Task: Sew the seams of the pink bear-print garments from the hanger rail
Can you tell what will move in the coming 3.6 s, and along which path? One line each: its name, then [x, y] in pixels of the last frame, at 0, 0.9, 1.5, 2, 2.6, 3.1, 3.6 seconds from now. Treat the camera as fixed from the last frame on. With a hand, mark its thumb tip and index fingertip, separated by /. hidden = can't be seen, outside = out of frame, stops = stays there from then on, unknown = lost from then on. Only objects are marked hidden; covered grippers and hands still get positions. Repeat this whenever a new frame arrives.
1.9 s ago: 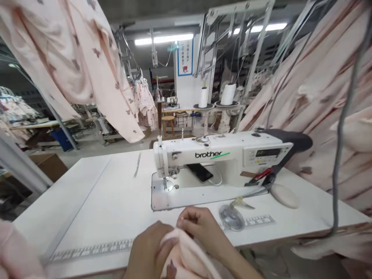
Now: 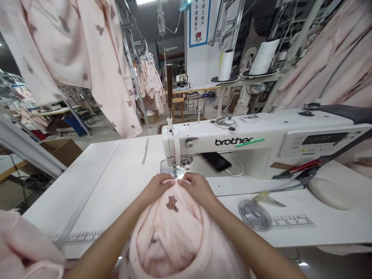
pink bear-print garment: [174, 232] [178, 219] [179, 227] [182, 232] [179, 237] [179, 228] [178, 219]
left hand: [176, 179]/[176, 183] [171, 172]/[173, 175] [171, 172]/[172, 172] [171, 171]/[171, 172] [170, 170]/[171, 169] stops
right hand: [180, 179]/[185, 186] [183, 173]/[184, 176] [184, 173]/[184, 175] [183, 171]/[184, 172] [182, 170]/[183, 171] [182, 169]/[183, 172] [181, 169]/[184, 175]

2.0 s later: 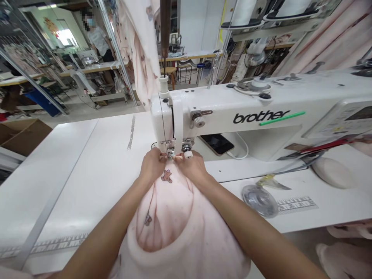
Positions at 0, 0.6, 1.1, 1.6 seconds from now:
pink bear-print garment: [177, 225] [174, 229] [173, 220] [172, 211]

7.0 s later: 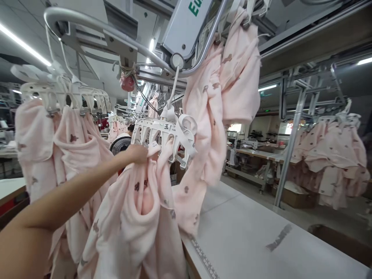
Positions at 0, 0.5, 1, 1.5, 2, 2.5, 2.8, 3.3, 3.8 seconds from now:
pink bear-print garment: [128, 221] [174, 179] outside outside outside outside outside outside outside
left hand: [151, 161]/[150, 159] [191, 80]/[189, 80] unknown

